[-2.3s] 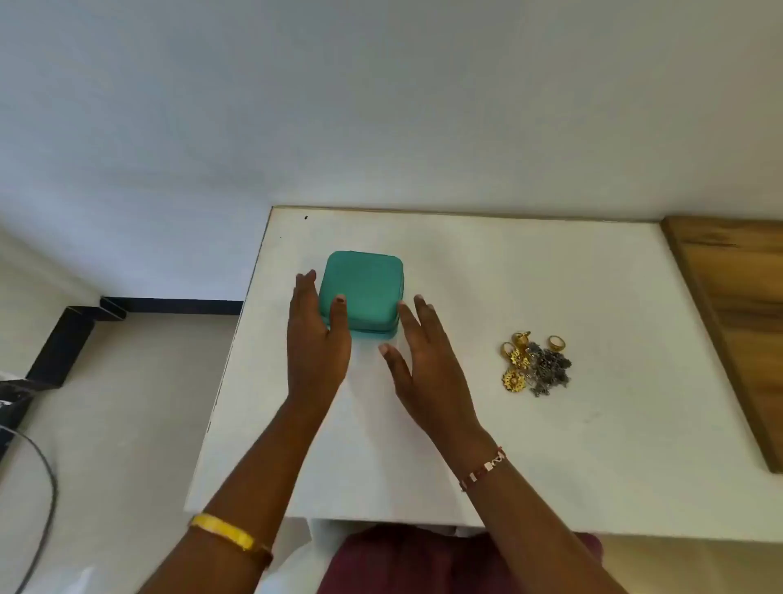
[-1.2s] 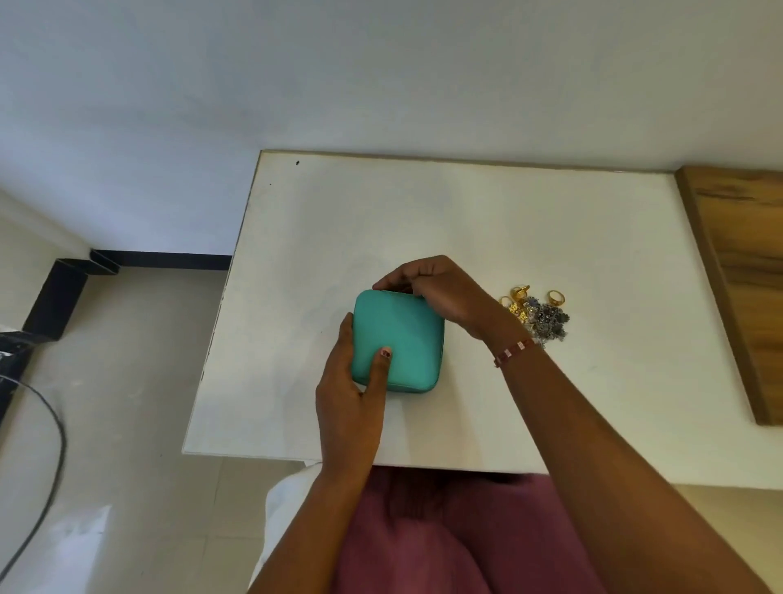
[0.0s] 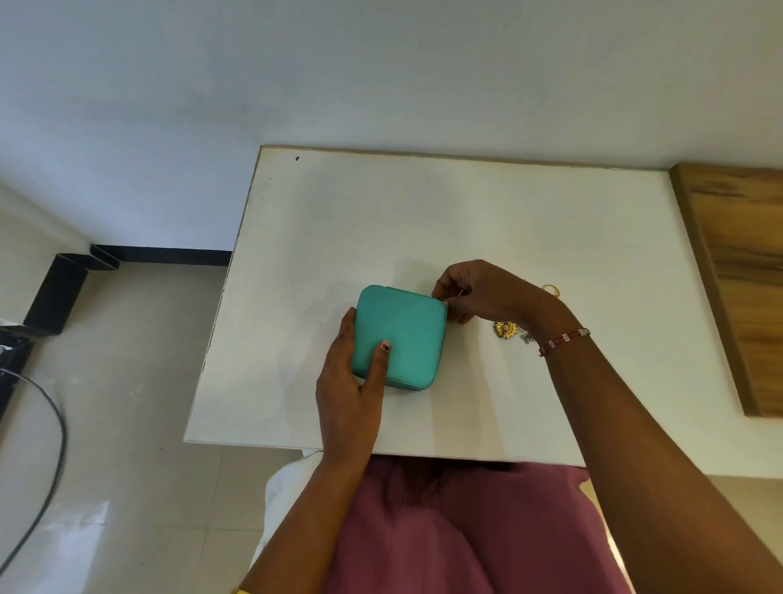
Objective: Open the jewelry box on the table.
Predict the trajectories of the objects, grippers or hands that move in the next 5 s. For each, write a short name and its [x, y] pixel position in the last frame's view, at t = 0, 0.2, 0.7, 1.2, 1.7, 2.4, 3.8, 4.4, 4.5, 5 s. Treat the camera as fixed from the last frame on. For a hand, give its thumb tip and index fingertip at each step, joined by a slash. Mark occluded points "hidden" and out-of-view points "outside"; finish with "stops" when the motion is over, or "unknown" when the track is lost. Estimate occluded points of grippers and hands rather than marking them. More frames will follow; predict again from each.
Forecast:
teal jewelry box: [400, 337] [399, 337] [400, 339] [397, 336] [399, 338] [424, 347] stops
left hand: [385, 339]/[349, 305] [383, 343]/[350, 306] [384, 343]/[353, 305] [383, 340]/[348, 307] [384, 340]/[349, 309] [373, 364]/[374, 336] [347, 371]/[354, 369] [371, 299]/[378, 301] [371, 298]/[380, 300] [365, 352]/[381, 314]
right hand: [442, 305]/[435, 301] [441, 305]/[430, 298] [444, 311]/[439, 305] [449, 301]/[445, 301] [430, 397]/[427, 394] [417, 393]/[424, 406] [444, 379]/[445, 339] [442, 380]/[445, 343] [442, 380]/[445, 343] [433, 390]/[445, 343]

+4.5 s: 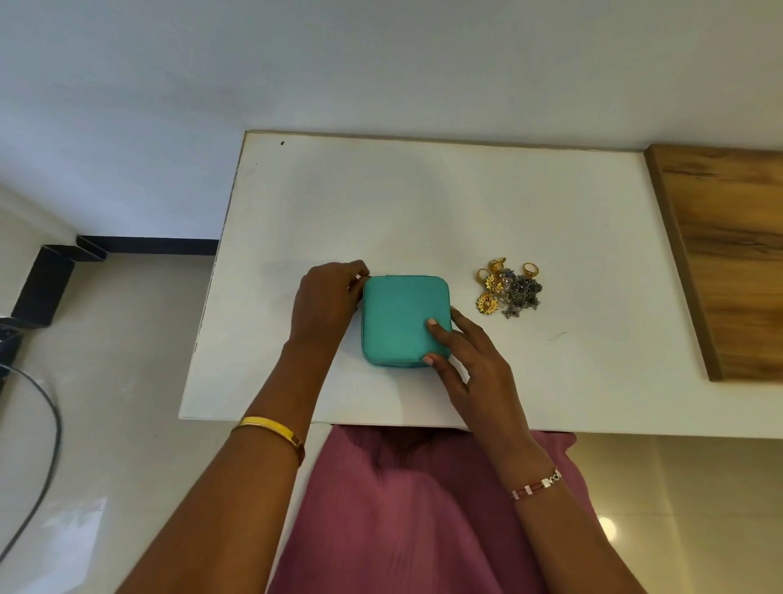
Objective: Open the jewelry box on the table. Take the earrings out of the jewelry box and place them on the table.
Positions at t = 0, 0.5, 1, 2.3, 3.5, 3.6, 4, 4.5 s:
teal jewelry box: [406, 321] [407, 320] [410, 317] [409, 294] stops
yellow gold chain: hidden hidden hidden [406, 301] [449, 288] [471, 288] [492, 370] [489, 371]
left hand: [358, 278]/[366, 280] [352, 328]/[367, 293] [371, 339]/[374, 302] [374, 343]/[369, 304] [369, 344]/[364, 307] [365, 345]/[359, 309] [475, 391]/[484, 362] [439, 381]/[452, 352]
right hand: [426, 352]/[429, 318] [417, 362]/[429, 318] [429, 306]/[435, 277] [446, 289]/[461, 276] [474, 270]/[473, 273] [496, 272]/[494, 272] [535, 346]/[532, 345] [506, 361]/[496, 344]

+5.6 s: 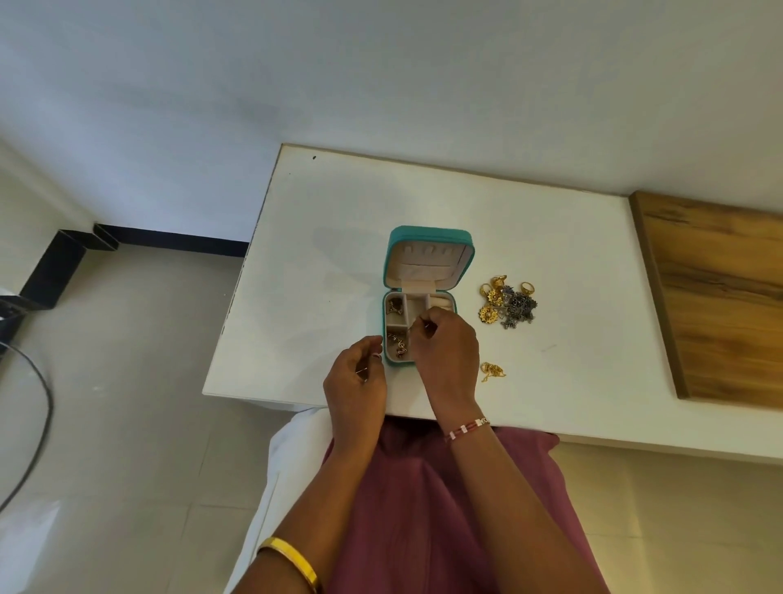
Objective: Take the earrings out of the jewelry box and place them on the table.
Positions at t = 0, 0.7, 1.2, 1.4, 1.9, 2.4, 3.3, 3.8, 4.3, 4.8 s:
gold beaded chain: [400, 344] [453, 325] [503, 363] [516, 359] [492, 353] [489, 352] stops
thin necklace with pendant: [395, 306] [395, 306] [395, 306] [395, 306] [395, 306] [395, 306] hidden hidden hidden [433, 313]
left hand: [370, 353]/[379, 333] [436, 352]/[437, 333] [470, 346]/[485, 347] [499, 328]/[514, 329] [487, 341]/[486, 330] [410, 348]/[421, 333] [381, 356]/[382, 329] [381, 356]/[384, 329] [385, 355]/[384, 328] [382, 354]/[377, 322]
right hand: [422, 317]/[417, 321] [497, 301]/[482, 312] [560, 355]/[555, 352] [549, 359]/[542, 355] [512, 359]/[504, 347] [482, 351]/[474, 337] [402, 296]/[402, 289] [402, 290]/[401, 292] [398, 294]/[398, 291] [429, 311]/[438, 309]

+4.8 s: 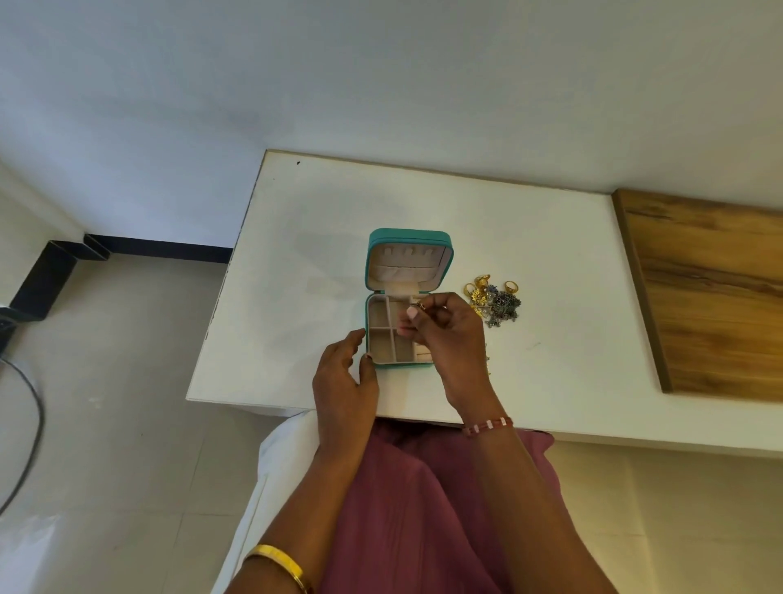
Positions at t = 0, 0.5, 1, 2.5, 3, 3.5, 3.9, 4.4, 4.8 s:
thin necklace with pendant: [414, 314] [418, 394] [424, 405] [403, 460] [406, 462] [410, 462] [403, 456] [415, 463] [444, 430]
left hand: [364, 355]/[359, 324] [412, 388]/[414, 372] [409, 396]/[416, 372] [401, 462]/[415, 432] [402, 464]/[414, 432] [401, 457]/[410, 424] [380, 445]/[402, 429] [358, 445]/[393, 426] [345, 448]/[364, 419]
right hand: [409, 312]/[418, 308] [421, 402]/[418, 384] [450, 402]/[446, 387] [408, 469]/[405, 445] [425, 460]/[422, 460] [428, 468]/[423, 459] [434, 451]/[436, 462] [475, 427]/[479, 491] [564, 399]/[563, 432]

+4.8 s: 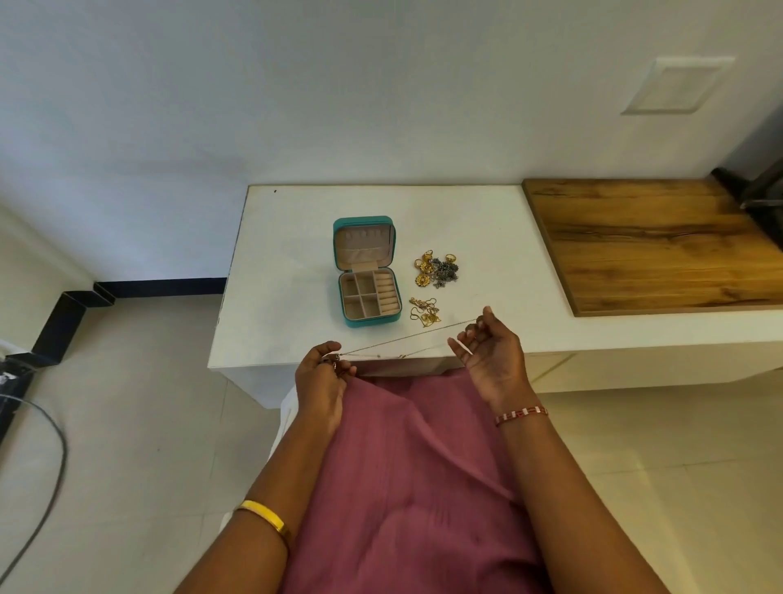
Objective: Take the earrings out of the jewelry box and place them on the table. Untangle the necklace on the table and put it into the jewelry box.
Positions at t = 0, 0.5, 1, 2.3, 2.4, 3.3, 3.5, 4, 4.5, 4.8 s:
teal jewelry box: [367, 273] [367, 273] [367, 273] [357, 267] [351, 266] [344, 261] [344, 261] [308, 262] [291, 263] [291, 263]
thin necklace with pendant: [401, 344] [418, 328] [432, 315] [433, 309] [433, 309] [436, 315] stops
left hand: [334, 375]/[344, 348] [385, 333]/[398, 320] [416, 316]/[432, 305] [331, 322]/[328, 304] [328, 323]/[322, 303] [381, 317]/[385, 294] [352, 319]/[340, 291] [303, 322]/[289, 295] [305, 318]/[271, 299] [357, 318]/[338, 287]
right hand: [480, 307]/[478, 325] [462, 287]/[461, 285] [448, 303]/[446, 298] [379, 321]/[383, 295] [374, 320]/[377, 293] [435, 311]/[431, 302] [389, 311]/[387, 291] [336, 317]/[335, 286] [360, 313]/[361, 288] [448, 316]/[445, 308]

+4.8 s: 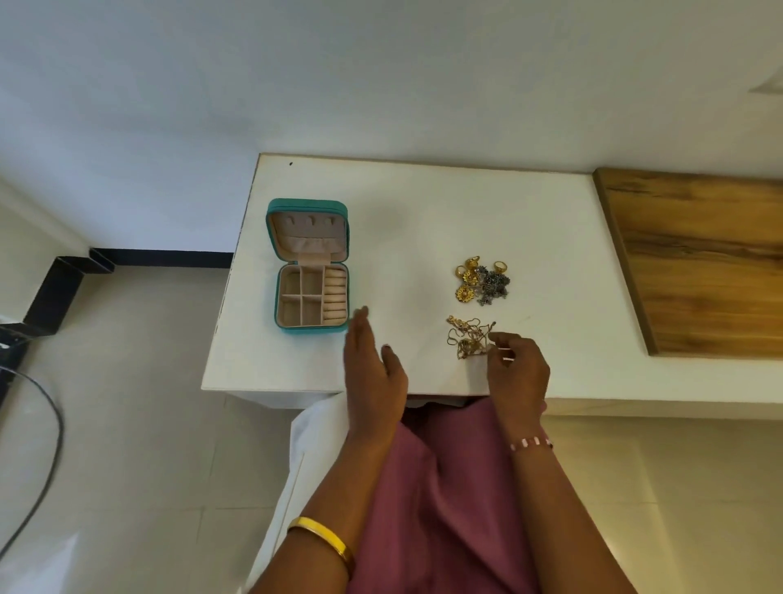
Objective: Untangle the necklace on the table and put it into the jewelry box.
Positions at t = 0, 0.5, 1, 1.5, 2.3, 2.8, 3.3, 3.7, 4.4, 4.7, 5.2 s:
thin necklace with pendant: [481, 340] [466, 339] [466, 327] [517, 287] [523, 309] [606, 336] [612, 304] [526, 372] [542, 451] [497, 437] [457, 379]
left hand: [384, 346]/[362, 304] [421, 356]/[429, 329] [439, 335]/[444, 311] [513, 278]/[525, 257] [535, 270]/[531, 251] [573, 313]/[716, 296] [596, 322]/[632, 416] [457, 304]/[478, 379] [486, 399]/[511, 358] [480, 397]/[520, 418] [337, 347]/[360, 348]
right hand: [494, 346]/[491, 335] [457, 352]/[457, 345] [477, 322]/[472, 319] [548, 269]/[544, 271] [670, 276]/[634, 272] [766, 274]/[757, 300] [702, 293]/[661, 298] [585, 377]/[607, 391] [507, 401]/[506, 467] [515, 408]/[523, 474] [587, 391]/[628, 466]

